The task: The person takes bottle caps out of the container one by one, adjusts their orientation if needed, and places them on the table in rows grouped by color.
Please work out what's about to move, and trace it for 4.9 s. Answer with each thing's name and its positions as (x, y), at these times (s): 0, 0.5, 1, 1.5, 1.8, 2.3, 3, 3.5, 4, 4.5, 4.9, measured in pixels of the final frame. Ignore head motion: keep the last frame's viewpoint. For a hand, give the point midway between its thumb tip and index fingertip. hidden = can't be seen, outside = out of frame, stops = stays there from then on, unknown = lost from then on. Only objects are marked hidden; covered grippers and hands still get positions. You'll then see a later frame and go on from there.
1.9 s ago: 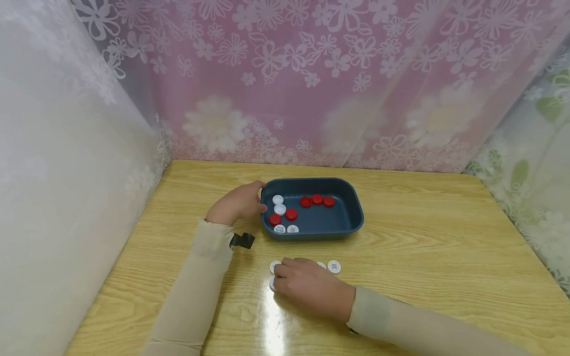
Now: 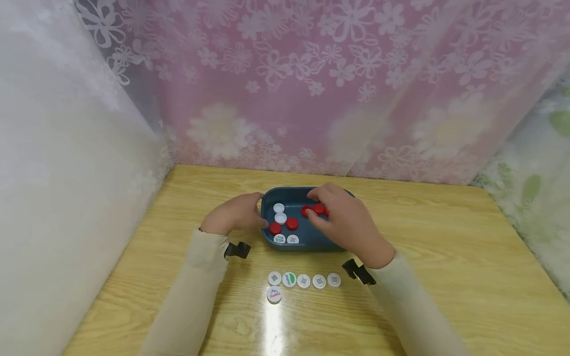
white bottle cap with QR code: (293, 239) (293, 239) (293, 239) (293, 239) (293, 239) hidden hidden hidden hidden (297, 233) (296, 299)
right hand: (314, 207) (310, 202) (316, 208) (303, 227) (301, 233) (290, 228) (292, 227) (293, 229) (300, 232) (297, 237) (305, 298)

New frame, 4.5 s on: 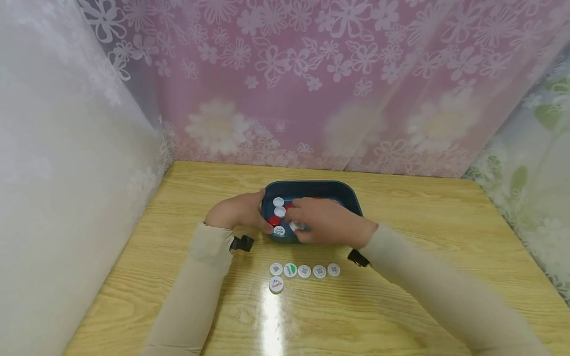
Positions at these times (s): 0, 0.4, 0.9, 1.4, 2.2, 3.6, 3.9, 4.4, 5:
white bottle cap with QR code: (297, 225) (297, 290) (293, 291) (289, 286) stops
right hand: (297, 229) (306, 288) (306, 293) (304, 290) (327, 215) (305, 187) (294, 195) (287, 204) (288, 204)

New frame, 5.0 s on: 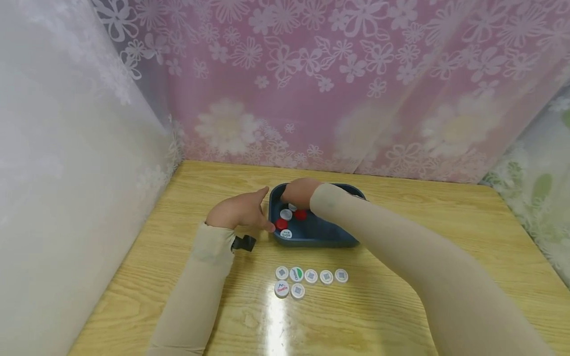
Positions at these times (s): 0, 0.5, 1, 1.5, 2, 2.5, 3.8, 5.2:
white bottle cap with teal logo: (292, 207) (292, 209) (305, 194) (336, 205) (317, 239) (321, 273) (313, 290) (313, 292)
right hand: (296, 206) (298, 210) (308, 197) (334, 207) (319, 244) (324, 279) (327, 296) (293, 215)

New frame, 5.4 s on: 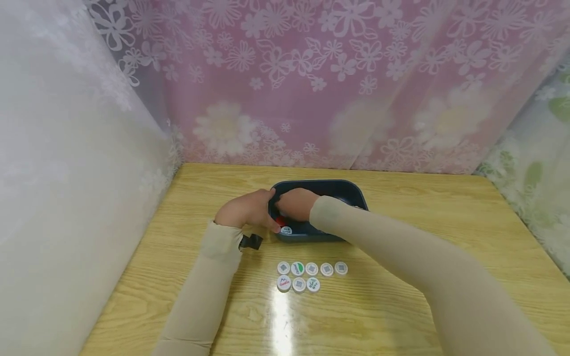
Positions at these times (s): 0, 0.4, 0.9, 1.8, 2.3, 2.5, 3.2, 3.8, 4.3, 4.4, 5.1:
plain white bottle cap: (284, 211) (282, 212) (288, 205) (316, 247) (327, 290) (329, 301) (328, 288) stops
right hand: (290, 213) (289, 214) (289, 206) (319, 250) (331, 288) (334, 299) (340, 295) (337, 287) (321, 236) (320, 230) (320, 222)

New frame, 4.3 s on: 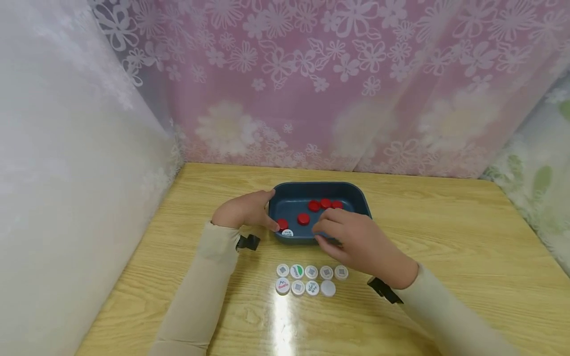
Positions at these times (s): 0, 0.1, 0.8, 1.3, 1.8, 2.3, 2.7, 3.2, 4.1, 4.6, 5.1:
white bottle cap with green lettering: (287, 233) (287, 233) (287, 233) (287, 233) (287, 234) (290, 225) (293, 217) (340, 254) (345, 286) stops
right hand: (321, 238) (320, 232) (320, 225) (299, 232) (296, 229) (288, 225) (295, 222) (344, 257) (351, 292) (354, 293) (356, 213)

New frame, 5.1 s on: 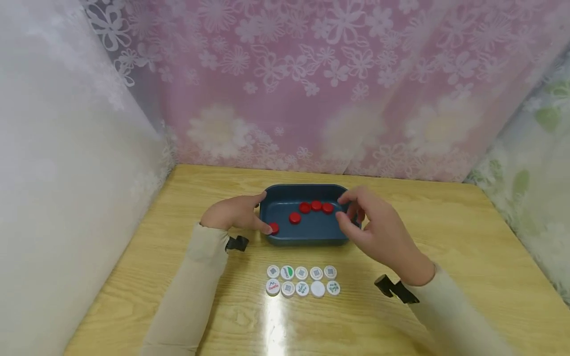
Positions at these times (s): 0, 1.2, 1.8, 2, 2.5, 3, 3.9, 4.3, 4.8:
red bottle cap: (328, 209) (328, 209) (328, 209) (328, 209) (328, 209) (326, 208) hidden hidden (297, 200)
right hand: (344, 214) (328, 200) (324, 205) (327, 204) (330, 195) (330, 205) (329, 210) (328, 209) (300, 202)

